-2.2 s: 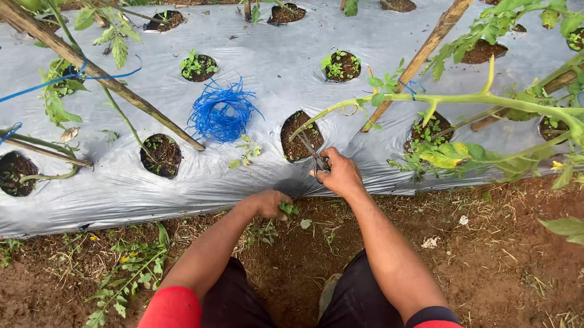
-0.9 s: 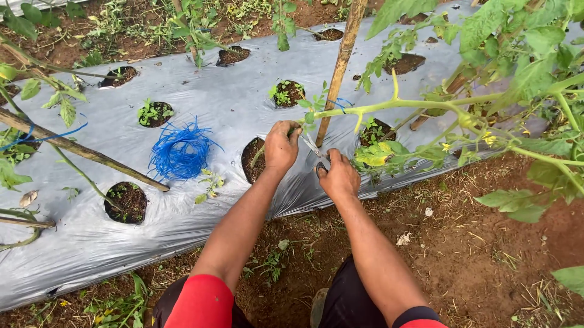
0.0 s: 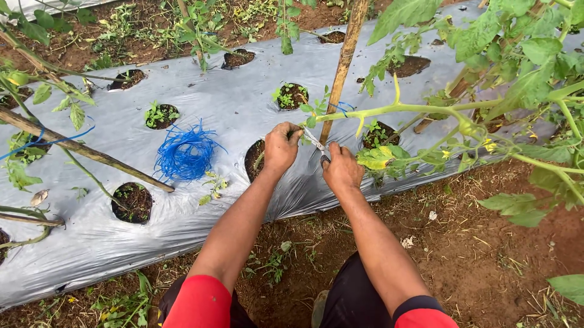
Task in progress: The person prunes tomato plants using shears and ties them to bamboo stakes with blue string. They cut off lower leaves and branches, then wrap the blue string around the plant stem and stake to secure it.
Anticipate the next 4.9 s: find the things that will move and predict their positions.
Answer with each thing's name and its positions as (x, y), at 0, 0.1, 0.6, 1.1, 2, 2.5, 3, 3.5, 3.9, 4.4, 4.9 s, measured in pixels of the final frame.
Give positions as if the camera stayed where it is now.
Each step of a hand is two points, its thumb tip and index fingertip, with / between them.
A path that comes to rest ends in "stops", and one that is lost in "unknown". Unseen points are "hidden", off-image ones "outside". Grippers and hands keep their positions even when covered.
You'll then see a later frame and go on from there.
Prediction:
black-handled metal shears: (319, 147) (318, 146) (332, 141) (324, 140) (369, 190) (435, 207) (421, 197) (375, 197) (322, 194) (252, 202) (238, 185)
small leafy tomato shoot: (315, 109) (315, 109) (315, 109) (319, 113) (272, 268) stops
green tomato leaf branch: (401, 164) (401, 164) (401, 164) (401, 164) (401, 164) (394, 159) (390, 163) (336, 209) (307, 224) stops
left hand: (300, 131)/(299, 131) (301, 130)/(300, 131) (315, 113)/(307, 93) (318, 113)/(322, 112) (351, 188)/(349, 164) (399, 174)/(392, 179) (395, 177)/(384, 184) (339, 222)/(333, 213) (295, 210)/(292, 206) (218, 199)/(204, 186) (211, 198)/(208, 188)
right hand: (324, 164)/(331, 151) (324, 164)/(329, 153) (330, 164)/(342, 152) (323, 154)/(331, 144) (371, 212)/(386, 195) (430, 235)/(451, 223) (422, 218)/(429, 202) (373, 212)/(383, 198) (325, 212)/(333, 195) (253, 213)/(259, 198) (237, 193)/(246, 179)

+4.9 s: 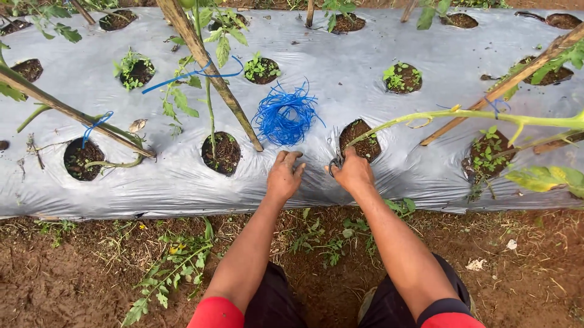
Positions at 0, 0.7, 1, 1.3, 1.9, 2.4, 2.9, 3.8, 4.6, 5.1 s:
black-handled metal shears: (336, 159) (337, 130) stops
single piece of blue string: hidden hidden hidden (316, 149) (420, 148) (522, 167) outside outside hidden hidden
long-stemmed tomato plant: (547, 121) (547, 121) (547, 121) (547, 121) (547, 121) (547, 121) (547, 121) outside outside outside
left hand: (303, 165)/(301, 155) (293, 154)/(289, 145) (289, 146)/(283, 121) (292, 129)/(294, 106) (333, 122)/(314, 107) (446, 145)/(447, 138) outside outside unknown
right hand: (335, 168)/(345, 155) (290, 136)/(294, 123) (293, 137)/(292, 132) (310, 148)/(310, 144) (422, 160)/(417, 160) (537, 180)/(537, 172) outside outside unknown

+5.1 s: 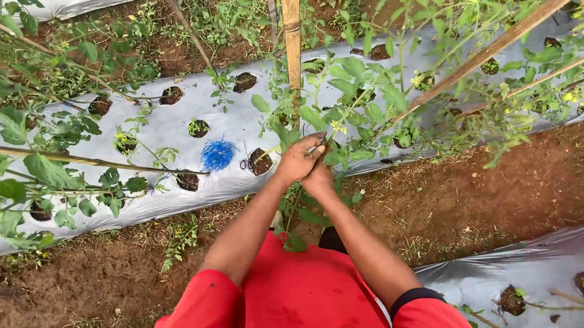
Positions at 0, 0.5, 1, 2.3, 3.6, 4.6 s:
single piece of blue string: (323, 138) (353, 133) (327, 113) (316, 108) (316, 114) (313, 123)
long-stemmed tomato plant: (328, 137) (342, 128) (322, 119) (310, 113) (313, 113) (314, 109)
left hand: (323, 149)/(323, 149) (357, 137)/(354, 141) (328, 118)/(327, 120) (322, 116)/(321, 116) (320, 116)/(318, 116) (309, 125)/(310, 130)
right hand: (304, 181)/(304, 164) (328, 174)/(334, 145) (313, 159)/(309, 141) (319, 139)/(315, 130) (315, 119)/(312, 120) (315, 121)/(310, 117)

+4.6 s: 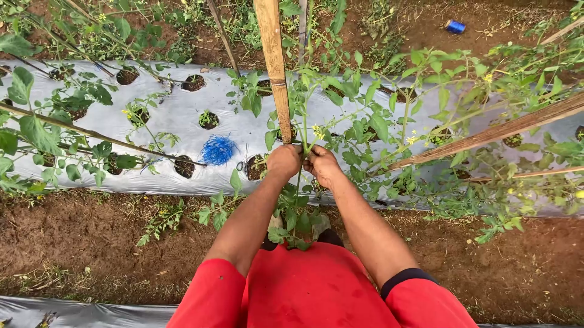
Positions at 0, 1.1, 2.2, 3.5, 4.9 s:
single piece of blue string: (303, 153) (294, 147) (288, 143) (284, 160) (287, 152)
long-stemmed tomato plant: (306, 141) (299, 139) (290, 150) stops
left hand: (297, 155)/(298, 159) (293, 147)/(294, 146) (281, 140)/(281, 140) (278, 158)/(279, 157) (284, 154)/(278, 145)
right hand: (307, 151)/(303, 146) (298, 145)/(300, 141) (298, 142)/(290, 135) (290, 165)/(290, 162) (289, 161)/(295, 156)

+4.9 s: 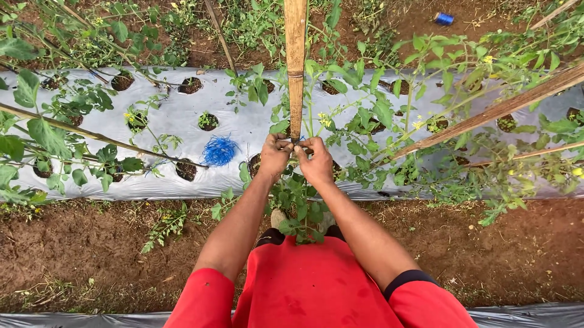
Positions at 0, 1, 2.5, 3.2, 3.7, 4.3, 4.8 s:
left hand: (291, 144)/(285, 137) (283, 142)/(281, 142) (293, 149)/(293, 148) (289, 147)/(291, 150) (292, 150)/(292, 151) (277, 150)/(288, 153) (291, 151)/(288, 155)
right hand: (298, 151)/(303, 145) (312, 147)/(319, 145) (292, 146)/(297, 141) (297, 149)/(294, 137) (298, 152)/(291, 142) (296, 151)/(290, 143) (298, 155)/(295, 141)

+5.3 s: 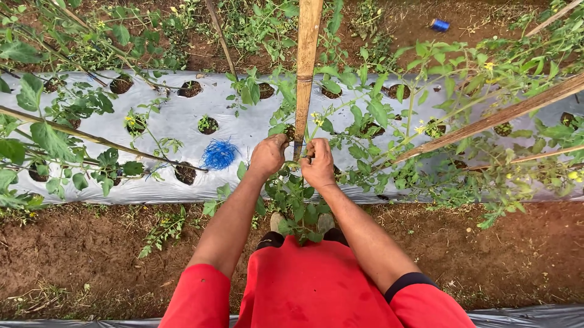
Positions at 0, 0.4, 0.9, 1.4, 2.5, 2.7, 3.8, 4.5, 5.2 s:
bundle of blue strings: (218, 155) (218, 155) (218, 155) (218, 155) (218, 155) (218, 155) (218, 155) (221, 157) (224, 174)
left hand: (286, 142)/(286, 148) (285, 139)/(284, 143) (285, 137)/(284, 140) (279, 138)/(281, 137) (228, 244)/(225, 240) (236, 270)/(231, 263) (191, 204)/(191, 195) (220, 170)/(216, 154) (217, 177)/(218, 174)
right hand: (308, 160)/(309, 149) (315, 158)/(316, 147) (316, 157)/(318, 146) (325, 160)/(326, 147) (284, 237)/(282, 234) (280, 255)/(280, 251) (223, 202)/(226, 198) (239, 176)/(243, 171) (239, 179)/(246, 171)

